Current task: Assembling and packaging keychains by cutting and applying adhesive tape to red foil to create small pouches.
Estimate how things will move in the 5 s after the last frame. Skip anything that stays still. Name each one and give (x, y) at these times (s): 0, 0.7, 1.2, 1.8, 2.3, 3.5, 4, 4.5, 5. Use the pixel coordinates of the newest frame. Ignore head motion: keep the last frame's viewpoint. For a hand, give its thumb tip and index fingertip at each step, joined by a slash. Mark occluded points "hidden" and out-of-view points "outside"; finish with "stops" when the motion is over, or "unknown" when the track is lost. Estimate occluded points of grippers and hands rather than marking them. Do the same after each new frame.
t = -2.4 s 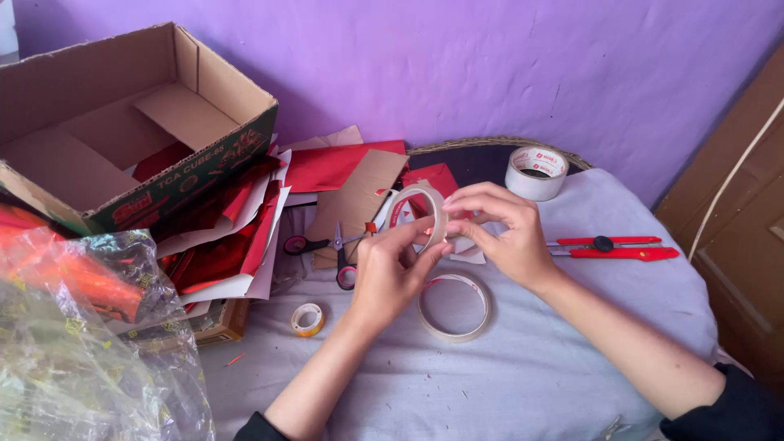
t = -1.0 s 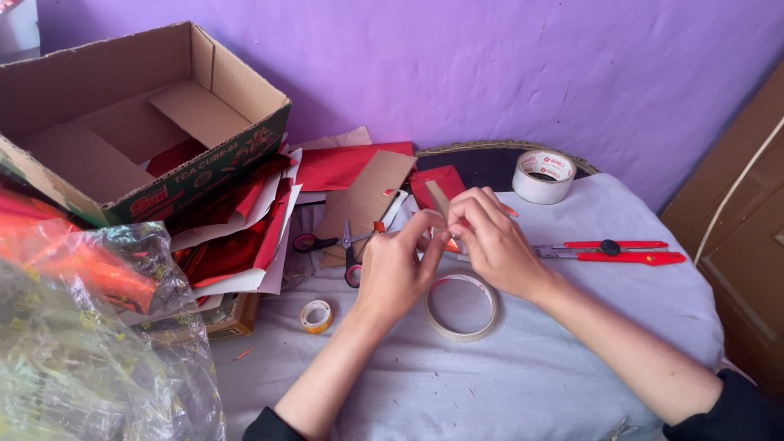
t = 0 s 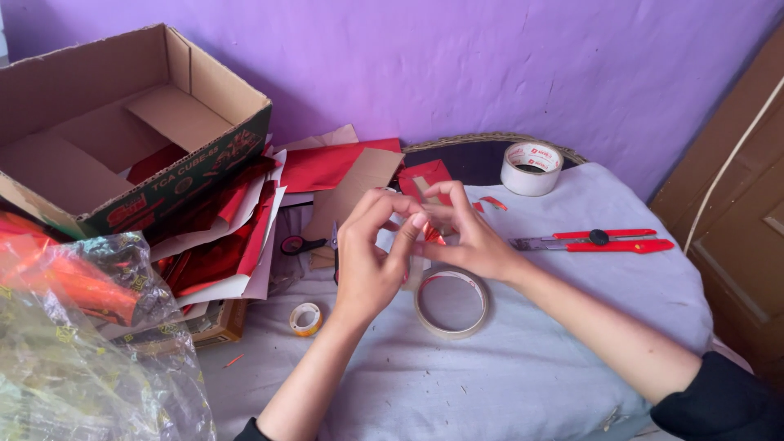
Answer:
narrow clear tape roll: (408, 245) (412, 252) (415, 245) (421, 245) (423, 246) (423, 244) (425, 248) (421, 255) (424, 244)
black and pink scissors: (321, 245) (321, 245) (321, 245) (344, 247) (348, 249) (324, 227) (385, 227) (395, 227) (368, 226)
left hand: (424, 214)/(424, 216) (417, 207)/(414, 201) (328, 247)/(321, 231) (354, 254)/(318, 259) (362, 260)/(326, 258) (311, 246)/(310, 243) (367, 261)/(381, 209) (368, 251)/(392, 203) (358, 260)/(345, 221)
right hand: (412, 256)/(423, 201) (413, 241)/(418, 222) (424, 227)/(423, 206) (432, 225)/(429, 198) (432, 225)/(430, 199) (434, 222)/(433, 196) (435, 224)/(431, 196) (426, 233)/(418, 214) (439, 222)/(434, 188)

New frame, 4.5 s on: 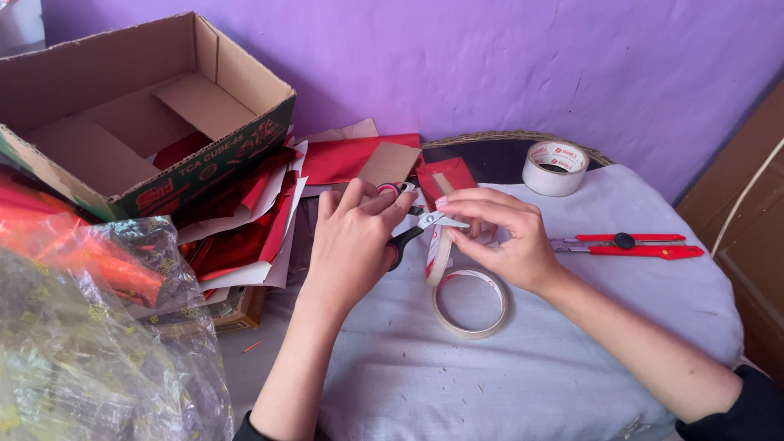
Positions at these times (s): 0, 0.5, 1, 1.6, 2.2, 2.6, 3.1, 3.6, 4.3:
narrow clear tape roll: (439, 252) (442, 241) (440, 240) (404, 229) (337, 227) stops
black and pink scissors: (420, 222) (387, 220) (373, 254) (364, 257) stops
small red foil pouch: (448, 189) (448, 189) (448, 189) (448, 189) (448, 189) (448, 189) (448, 189) (462, 202) (463, 199)
cut piece of clear tape: hidden (457, 213) (460, 215) (446, 221) (418, 191) (416, 193) (482, 223) (472, 237) (466, 240)
left hand: (385, 246)/(411, 199) (374, 255)/(361, 215) (372, 288)/(350, 256) (438, 244)/(438, 234) (431, 197)/(425, 200) (426, 201)/(425, 201) (434, 225)/(437, 214) (451, 256)/(447, 198) (444, 241)/(448, 204)
right hand: (445, 230)/(438, 210) (458, 219)/(455, 185) (460, 218)/(466, 169) (477, 201)/(466, 162) (457, 267)/(424, 186) (458, 266)/(420, 193) (499, 240)/(494, 215) (488, 246)/(481, 224) (485, 234)/(483, 233)

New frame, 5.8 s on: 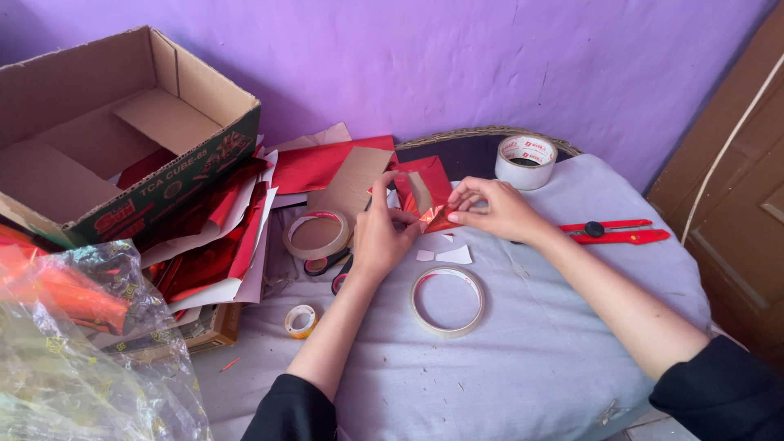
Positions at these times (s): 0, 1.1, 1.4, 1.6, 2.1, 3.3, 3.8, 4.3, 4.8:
left hand: (422, 227)/(400, 174) (416, 230)/(401, 178) (413, 224)/(410, 193) (419, 203)/(421, 203) (424, 207)/(421, 209) (423, 212)/(416, 211) (414, 215)/(411, 205) (382, 186)/(375, 180) (371, 221)/(344, 207)
right hand: (450, 222)/(449, 204) (446, 228)/(444, 205) (445, 225)/(436, 230) (445, 225)/(434, 228) (447, 226)/(436, 227) (448, 229)/(440, 225) (448, 228)/(441, 225) (447, 230)/(430, 222) (449, 221)/(443, 208)

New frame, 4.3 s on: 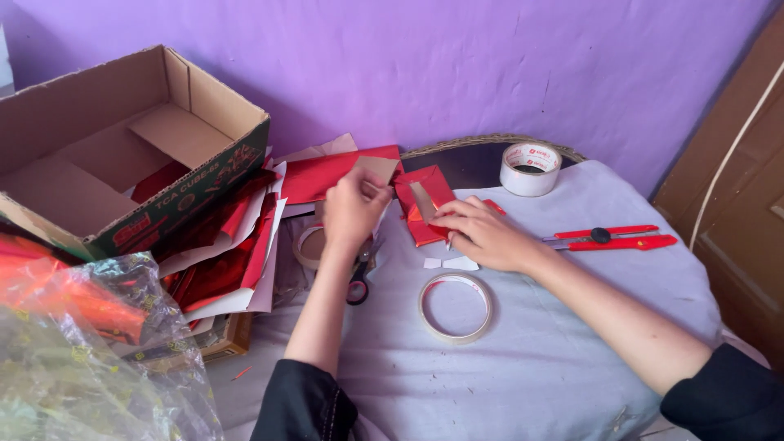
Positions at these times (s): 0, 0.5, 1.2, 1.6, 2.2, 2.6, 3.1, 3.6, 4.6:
small red foil pouch: (429, 205) (428, 209) (425, 210) (423, 208) (420, 210) (421, 213) (435, 227) (454, 240) (454, 240)
red foil sheet with white back: hidden hidden hidden hidden hidden (341, 158) (305, 140) (441, 154) (526, 138)
long folded red foil strip: (328, 174) (328, 174) (328, 174) (334, 174) (341, 168) (339, 133) (315, 83) (381, 101) (356, 188)
left hand: (388, 194)/(381, 188) (377, 228)/(350, 214) (376, 220)/(343, 204) (356, 217)/(327, 218) (327, 216)/(307, 206) (307, 187)/(310, 170) (285, 157)/(261, 135) (356, 163)/(354, 170) (328, 216)/(322, 215)
right hand: (452, 236)/(435, 229) (454, 228)/(448, 214) (459, 231)/(450, 225) (459, 231)/(447, 224) (458, 230)/(444, 222) (456, 230)/(444, 222) (455, 230)/(439, 215) (493, 172)/(477, 155) (572, 128)/(564, 134)

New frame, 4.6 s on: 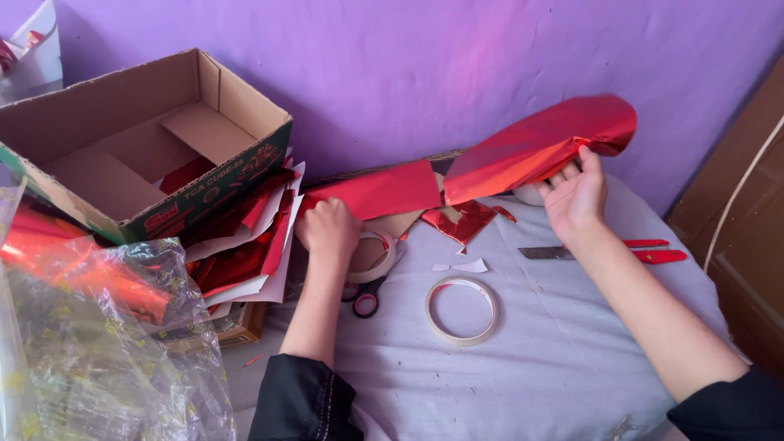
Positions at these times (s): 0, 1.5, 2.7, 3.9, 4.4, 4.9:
red foil sheet with white back: (539, 149) (483, 225) (384, 257) (394, 241) stops
long folded red foil strip: (371, 192) (359, 171) stops
left hand: (343, 218)/(337, 217) (369, 156)/(410, 181) (360, 217)/(386, 203) (453, 253)/(436, 219) (454, 262)/(434, 220) (446, 249)/(435, 219)
right hand: (585, 141)/(576, 147) (521, 164)/(518, 153) (480, 210)/(476, 204) (466, 253)/(464, 219) stops

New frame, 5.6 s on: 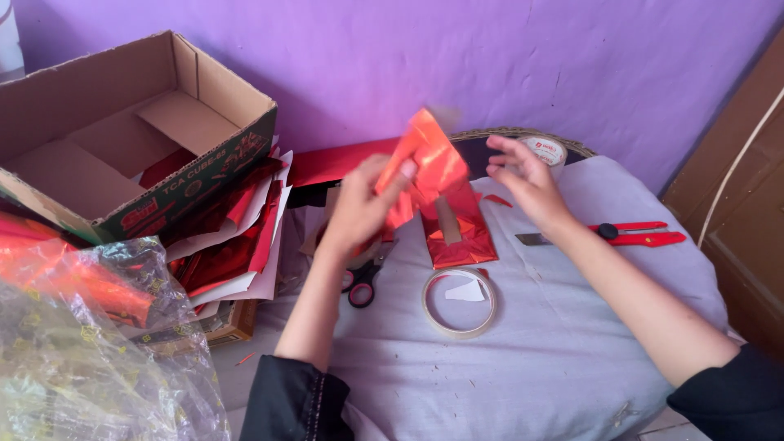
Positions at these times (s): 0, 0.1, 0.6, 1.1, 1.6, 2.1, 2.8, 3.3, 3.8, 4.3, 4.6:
red foil sheet with white back: (416, 172) (380, 148) (409, 209) (436, 225) (438, 242) (430, 249) (444, 274) (448, 294) (444, 287) (401, 178) (358, 121)
left hand: (414, 171)/(413, 183) (365, 142)/(372, 167) (386, 136)/(387, 140) (396, 173)/(397, 156) (365, 176)/(387, 162) (398, 190)/(394, 172) (436, 206)/(417, 223) (445, 210)/(446, 204) (431, 202)/(435, 191) (308, 141)/(301, 126) (281, 143)/(274, 140)
right hand: (491, 170)/(490, 138) (492, 162)/(490, 135) (487, 162)/(459, 163) (477, 171)/(473, 157) (490, 171)/(472, 169) (475, 182)/(472, 180) (456, 213)/(453, 202) (451, 220)/(449, 207) (462, 213)/(457, 205) (500, 156)/(502, 141) (469, 178)/(461, 186)

